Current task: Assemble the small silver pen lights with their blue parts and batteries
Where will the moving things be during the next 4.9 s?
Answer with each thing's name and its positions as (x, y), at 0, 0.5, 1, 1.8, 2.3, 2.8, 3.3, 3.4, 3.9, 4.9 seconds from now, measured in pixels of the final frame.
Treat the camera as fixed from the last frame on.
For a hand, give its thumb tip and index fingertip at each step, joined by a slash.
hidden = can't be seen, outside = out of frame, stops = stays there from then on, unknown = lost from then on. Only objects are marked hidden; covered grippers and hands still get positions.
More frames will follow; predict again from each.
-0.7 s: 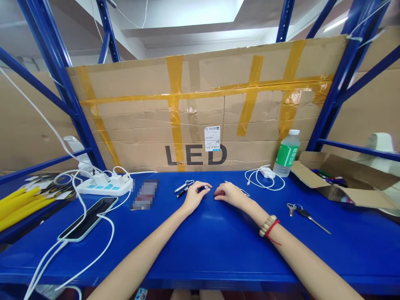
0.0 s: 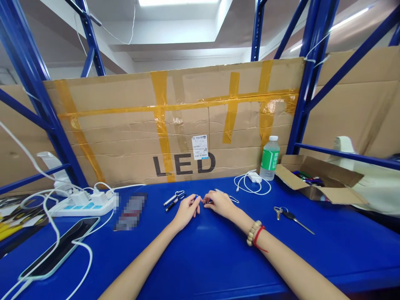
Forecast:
blue pen light barrel: (193, 201) (192, 201) (196, 200) (201, 206) (201, 206) (198, 204) (197, 200) (198, 200) stops
left hand: (202, 197)/(201, 204) (201, 197)/(202, 202) (200, 199)/(204, 200) (203, 206)/(209, 205) (203, 207)/(209, 204) (202, 204)/(204, 196) (200, 199)/(204, 196) (201, 200)/(205, 197) (201, 204)/(204, 204) (203, 204)/(205, 197)
right hand: (204, 206)/(204, 204) (202, 204)/(204, 200) (201, 195)/(201, 195) (205, 206)/(206, 207) (202, 207)/(206, 209) (202, 201)/(208, 206) (202, 198)/(201, 195) (203, 198)/(201, 196) (201, 203)/(205, 205) (202, 202)/(207, 205)

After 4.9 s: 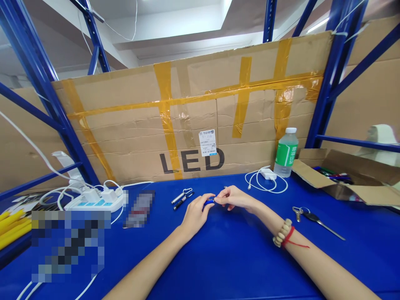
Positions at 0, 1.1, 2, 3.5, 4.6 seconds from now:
left hand: (212, 203)/(215, 196) (210, 198)/(214, 199) (209, 202)/(210, 204) (211, 200)/(214, 196) (210, 201)/(216, 199)
right hand: (212, 201)/(217, 204) (213, 198)/(212, 195) (210, 199)/(215, 201) (211, 198)/(215, 196) (213, 197)/(213, 198)

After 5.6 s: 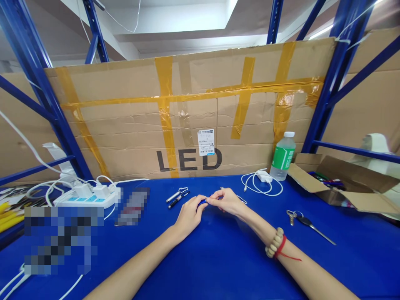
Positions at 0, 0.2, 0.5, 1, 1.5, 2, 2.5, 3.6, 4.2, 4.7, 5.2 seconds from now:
left hand: (206, 203)/(210, 203) (206, 203)/(210, 202) (206, 203)/(209, 196) (204, 199)/(208, 196) (207, 200)/(211, 200) (208, 200)/(211, 199) (206, 203)/(208, 208) (207, 202)/(212, 204) (207, 202)/(213, 195) stops
right hand: (204, 200)/(209, 204) (204, 200)/(209, 204) (204, 198)/(209, 203) (205, 196)/(208, 199) (208, 196)/(208, 196) (208, 196)/(209, 197) (208, 201)/(208, 200) (208, 199)/(211, 200) (208, 198)/(211, 197) stops

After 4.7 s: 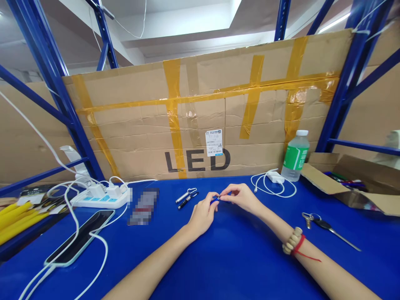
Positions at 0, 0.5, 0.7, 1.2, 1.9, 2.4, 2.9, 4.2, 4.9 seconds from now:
left hand: (217, 201)/(220, 196) (217, 201)/(222, 196) (217, 201)/(222, 199) (217, 201)/(221, 206) (216, 204)/(220, 207) (216, 204)/(220, 208) (217, 204)/(219, 206) (218, 205)/(222, 198) (215, 199)/(220, 200)

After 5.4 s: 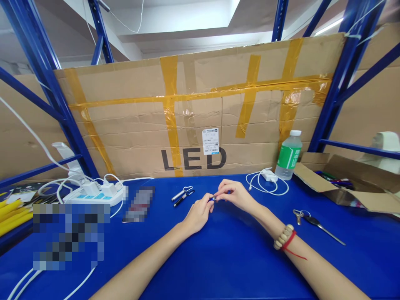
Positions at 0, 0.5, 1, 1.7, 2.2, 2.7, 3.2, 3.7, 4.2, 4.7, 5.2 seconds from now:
left hand: (212, 200)/(215, 205) (211, 203)/(213, 205) (212, 199)/(218, 197) (210, 199)/(214, 197) (211, 200)/(215, 198) (211, 199)/(215, 199) (213, 202)/(217, 203) (213, 206)/(216, 206) (213, 205)/(214, 205) (214, 203)/(217, 198) (213, 201)/(216, 199)

